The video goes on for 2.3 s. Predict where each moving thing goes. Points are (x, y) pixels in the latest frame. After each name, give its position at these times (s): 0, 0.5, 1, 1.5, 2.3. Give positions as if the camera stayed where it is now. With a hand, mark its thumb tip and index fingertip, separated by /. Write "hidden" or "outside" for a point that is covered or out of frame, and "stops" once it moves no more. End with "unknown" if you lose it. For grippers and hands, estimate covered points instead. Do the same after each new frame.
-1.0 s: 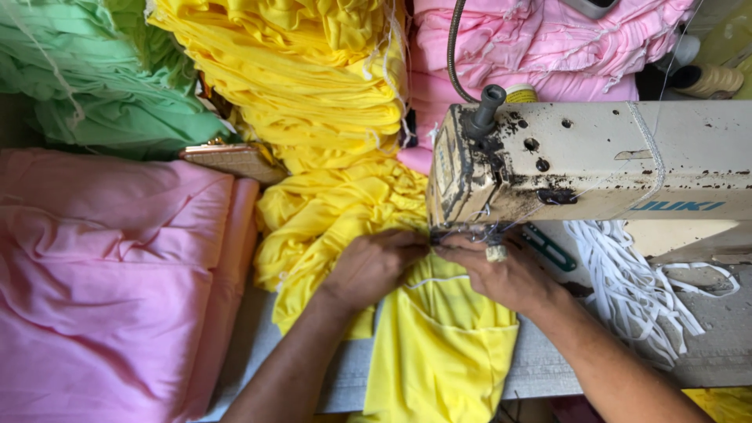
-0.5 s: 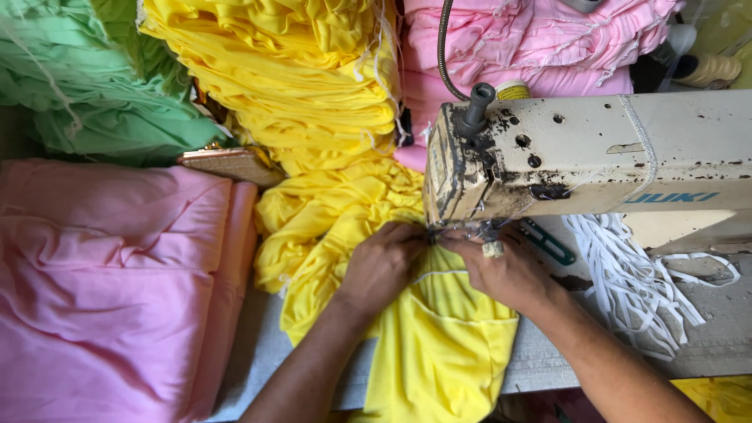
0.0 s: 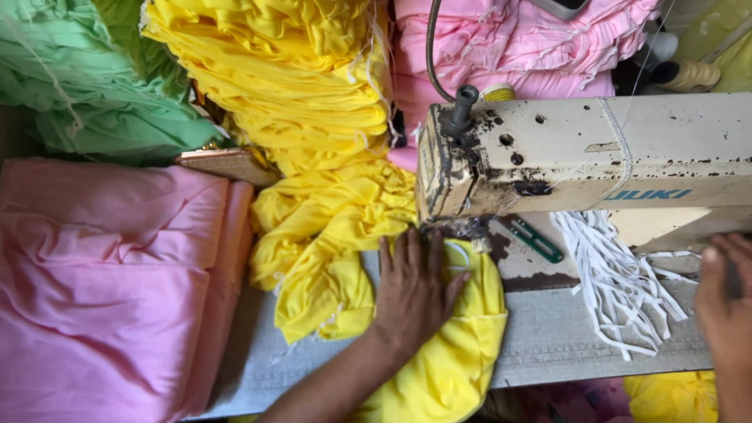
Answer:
yellow garment with white trim: (444, 335) (443, 331) (383, 314) (391, 312) (348, 318)
left hand: (469, 274)/(438, 226) (460, 277)/(442, 229) (420, 268)/(424, 253) (429, 268)/(442, 255) (271, 364)/(289, 341)
right hand: (708, 262)/(706, 249) (558, 252)/(559, 235) (505, 231)/(504, 222) (461, 250)/(469, 250) (427, 369)/(427, 363)

